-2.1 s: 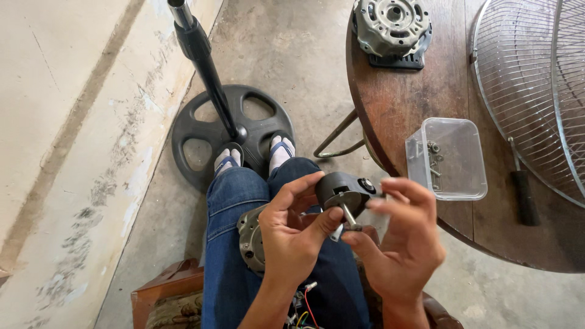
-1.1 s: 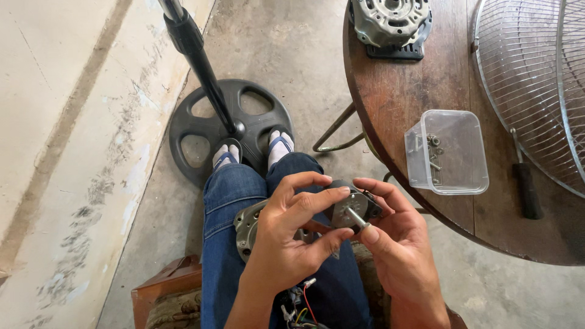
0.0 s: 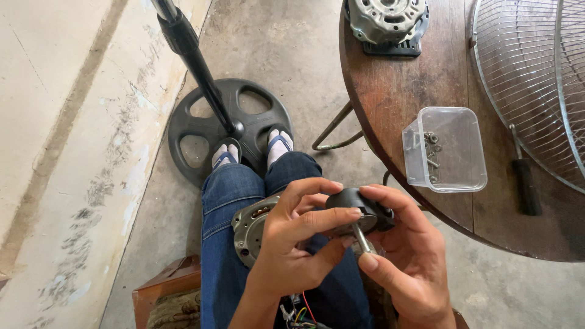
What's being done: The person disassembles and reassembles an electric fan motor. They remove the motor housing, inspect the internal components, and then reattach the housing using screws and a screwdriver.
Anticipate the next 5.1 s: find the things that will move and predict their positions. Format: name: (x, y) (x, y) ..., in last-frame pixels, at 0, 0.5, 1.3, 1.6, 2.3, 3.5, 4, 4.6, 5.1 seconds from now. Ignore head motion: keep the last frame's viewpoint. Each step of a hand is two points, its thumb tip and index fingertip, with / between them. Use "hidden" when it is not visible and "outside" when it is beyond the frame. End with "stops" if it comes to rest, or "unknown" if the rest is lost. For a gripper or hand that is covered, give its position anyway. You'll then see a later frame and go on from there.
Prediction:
black plastic fan neck joint: (356, 209) (359, 203) (342, 195) (345, 195) (343, 190) (344, 196) (350, 206) stops
long silver bolt: (361, 239) (369, 242) (358, 234) (358, 229) (354, 221) (355, 229) (356, 240) stops
left hand: (354, 243)/(354, 213) (360, 232)/(353, 209) (341, 220)/(340, 213) (343, 218)/(340, 209) (343, 214)/(337, 197) (345, 223)/(338, 204) (340, 229)/(345, 226) (347, 236)/(355, 249) (345, 234)/(353, 244)
right hand: (366, 256)/(371, 193) (364, 252)/(389, 232) (358, 235)/(375, 232) (366, 225)/(381, 222) (347, 231)/(367, 223) (353, 236)/(370, 229) (349, 246)/(373, 233) (356, 245)/(361, 233) (355, 243)/(363, 228)

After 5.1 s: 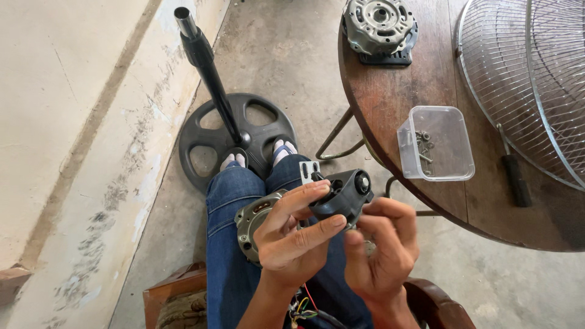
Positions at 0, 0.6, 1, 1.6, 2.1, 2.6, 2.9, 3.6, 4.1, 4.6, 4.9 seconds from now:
left hand: (338, 218)/(344, 222) (336, 216)/(342, 218) (338, 217)/(340, 215) (337, 217)/(342, 217) (340, 217)/(343, 218) (339, 218)/(342, 216) (340, 217)/(343, 217) (338, 216)/(340, 214) stops

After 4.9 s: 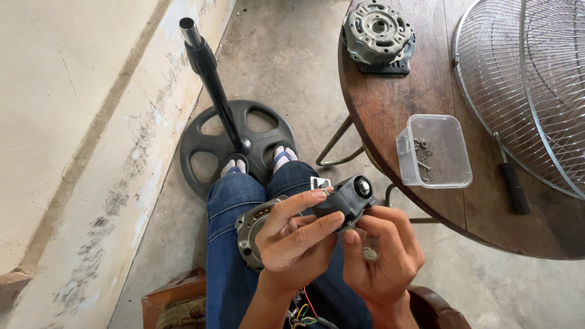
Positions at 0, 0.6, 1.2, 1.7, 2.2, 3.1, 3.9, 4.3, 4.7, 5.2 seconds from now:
long silver bolt: (349, 226) (326, 193) (327, 195) (328, 199) (326, 197) (323, 198) stops
right hand: (345, 221)/(359, 215) (346, 222)/(359, 215) (345, 225)/(363, 216) (352, 237)/(378, 221) (342, 233)/(362, 223) (341, 230)/(358, 218) (338, 229)/(360, 215) (341, 228)/(361, 216) (338, 229)/(356, 214) (338, 226)/(354, 216)

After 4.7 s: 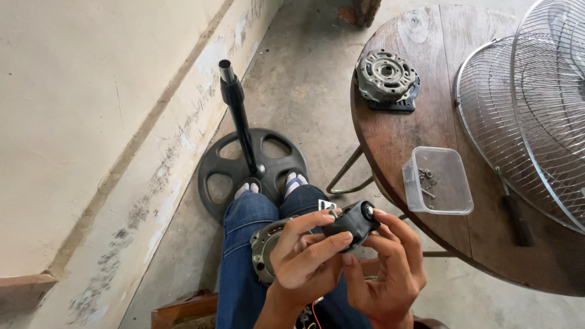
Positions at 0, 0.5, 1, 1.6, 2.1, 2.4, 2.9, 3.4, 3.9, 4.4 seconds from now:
left hand: (347, 238)/(349, 233) (343, 237)/(347, 232) (349, 240)/(346, 231) (347, 241)/(345, 232) (347, 241)/(345, 231) (345, 240)/(345, 232) (350, 243)/(343, 231) stops
right hand: (348, 245)/(365, 232) (348, 242)/(363, 234) (347, 243)/(363, 234) (346, 244)/(365, 235) (344, 247)/(369, 233) (344, 244)/(365, 235) (346, 242)/(362, 235) (346, 243)/(362, 234) (410, 271)/(427, 254) (486, 304)/(501, 280)

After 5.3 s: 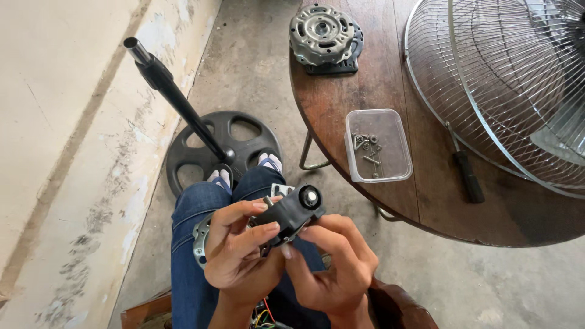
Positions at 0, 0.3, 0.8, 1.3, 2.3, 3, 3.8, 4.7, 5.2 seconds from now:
left hand: (297, 239)/(275, 225) (298, 236)/(279, 228) (302, 236)/(284, 224) (300, 235)/(283, 224) (293, 232)/(284, 226) stops

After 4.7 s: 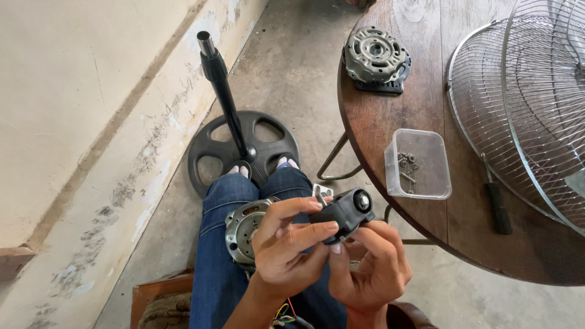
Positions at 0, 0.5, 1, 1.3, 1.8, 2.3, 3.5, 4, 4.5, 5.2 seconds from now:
black plastic fan neck joint: (344, 212) (343, 212) (342, 212) (342, 212) (342, 213) (341, 212) (338, 209) (331, 206) (326, 201) (327, 200)
long silver bolt: (323, 201) (321, 200) (320, 200) (321, 200) (320, 201) (319, 200) (316, 198) (310, 195) stops
left hand: (333, 231)/(332, 222) (329, 228)/(332, 221) (332, 229)/(331, 220) (332, 230)/(332, 221) (330, 230)/(330, 223) (334, 230)/(330, 223) (330, 228)/(326, 219) (328, 229)/(318, 215) (323, 223)/(315, 211) (323, 219)/(317, 210)
right hand: (337, 235)/(357, 227) (338, 233)/(353, 226) (337, 235)/(354, 226) (338, 234)/(356, 228) (337, 234)/(354, 227) (336, 234)/(353, 227) (340, 230)/(352, 227) (336, 228)/(349, 220) (330, 223)/(342, 221) (330, 218)/(342, 217)

